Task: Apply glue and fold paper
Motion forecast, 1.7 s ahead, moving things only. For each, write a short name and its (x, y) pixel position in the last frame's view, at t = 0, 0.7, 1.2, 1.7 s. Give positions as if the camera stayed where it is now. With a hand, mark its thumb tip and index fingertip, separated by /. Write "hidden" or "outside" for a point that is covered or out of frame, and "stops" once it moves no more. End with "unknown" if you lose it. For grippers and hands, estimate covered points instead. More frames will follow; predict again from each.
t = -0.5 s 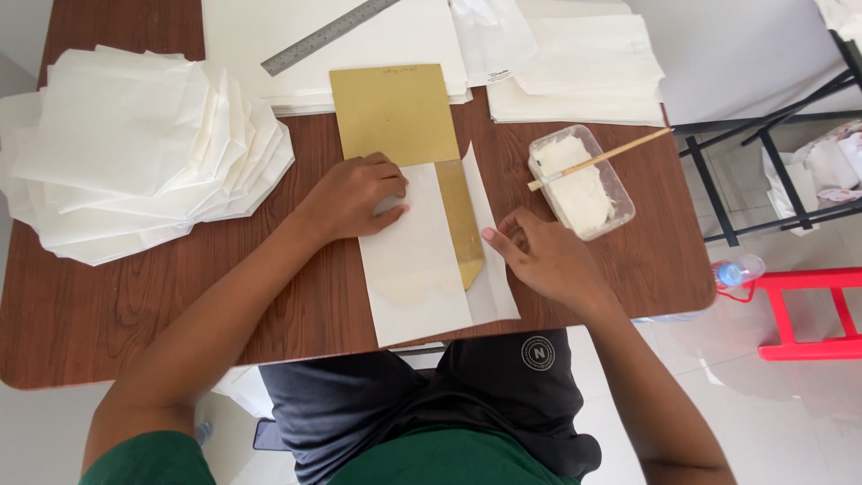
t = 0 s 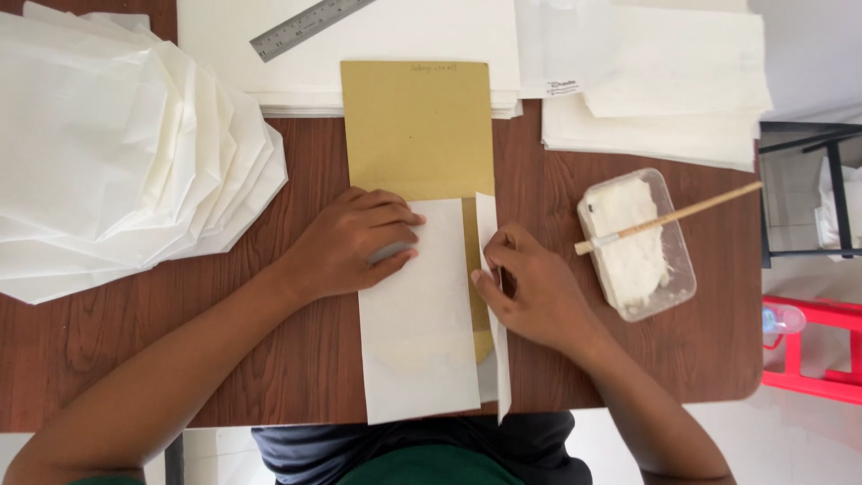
right hand: (478, 278)/(500, 287) (466, 267)/(476, 282) (462, 266)/(473, 281) (460, 264)/(469, 277)

